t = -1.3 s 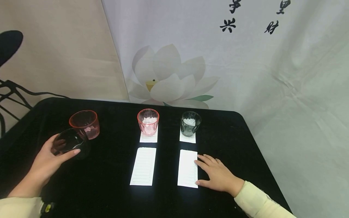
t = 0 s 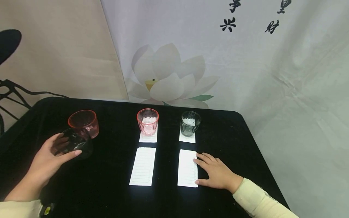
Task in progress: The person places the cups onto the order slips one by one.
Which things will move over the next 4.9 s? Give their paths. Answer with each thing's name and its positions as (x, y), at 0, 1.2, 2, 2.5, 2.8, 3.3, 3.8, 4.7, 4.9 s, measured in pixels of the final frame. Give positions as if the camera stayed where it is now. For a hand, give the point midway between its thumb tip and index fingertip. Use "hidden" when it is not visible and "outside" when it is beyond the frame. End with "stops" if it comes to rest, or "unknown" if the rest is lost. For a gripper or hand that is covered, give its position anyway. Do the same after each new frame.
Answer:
dark grey transparent cup: (75, 144) (96, 137) (125, 138) (144, 140) (153, 142) (164, 143) (174, 145) (186, 151) (187, 152)
left hand: (68, 140) (90, 135) (119, 137) (137, 139) (146, 141) (158, 143) (169, 145) (181, 151) (182, 152)

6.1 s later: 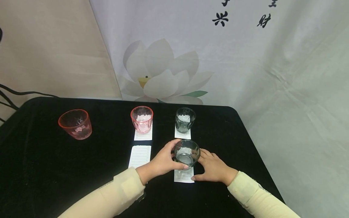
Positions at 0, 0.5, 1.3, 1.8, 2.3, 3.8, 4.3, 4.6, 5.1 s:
left hand: (182, 153) (183, 154) (183, 154) (181, 153) (172, 147) (123, 132) (101, 130) (85, 127) (65, 125)
right hand: (187, 165) (188, 165) (187, 164) (194, 159) (203, 149) (189, 138) (178, 138) (172, 139) (162, 142)

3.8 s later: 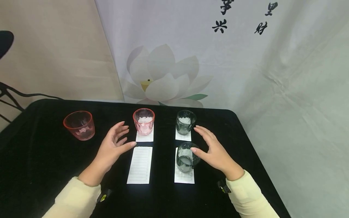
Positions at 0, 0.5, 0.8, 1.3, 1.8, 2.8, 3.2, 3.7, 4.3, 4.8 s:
left hand: (126, 132) (105, 131) (90, 128) (71, 126) (66, 124) (68, 122) (68, 124) (71, 123) (72, 122) unknown
right hand: (190, 139) (179, 139) (173, 140) (164, 143) (157, 146) (141, 159) (137, 162) (136, 163) (140, 165) (142, 166)

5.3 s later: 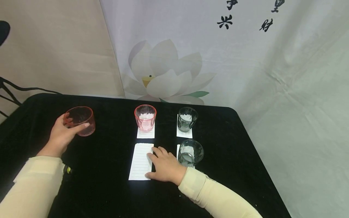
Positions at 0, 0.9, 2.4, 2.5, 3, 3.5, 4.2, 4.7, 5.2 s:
pink transparent cup: (81, 121) hidden (87, 115) (88, 115) (93, 114) (99, 118) (112, 126) (120, 133) (125, 139)

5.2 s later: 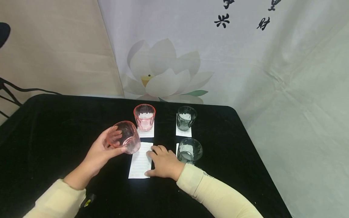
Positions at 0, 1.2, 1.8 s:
pink transparent cup: (124, 137) (134, 149) (137, 151)
left hand: (119, 136) (130, 146) (132, 148)

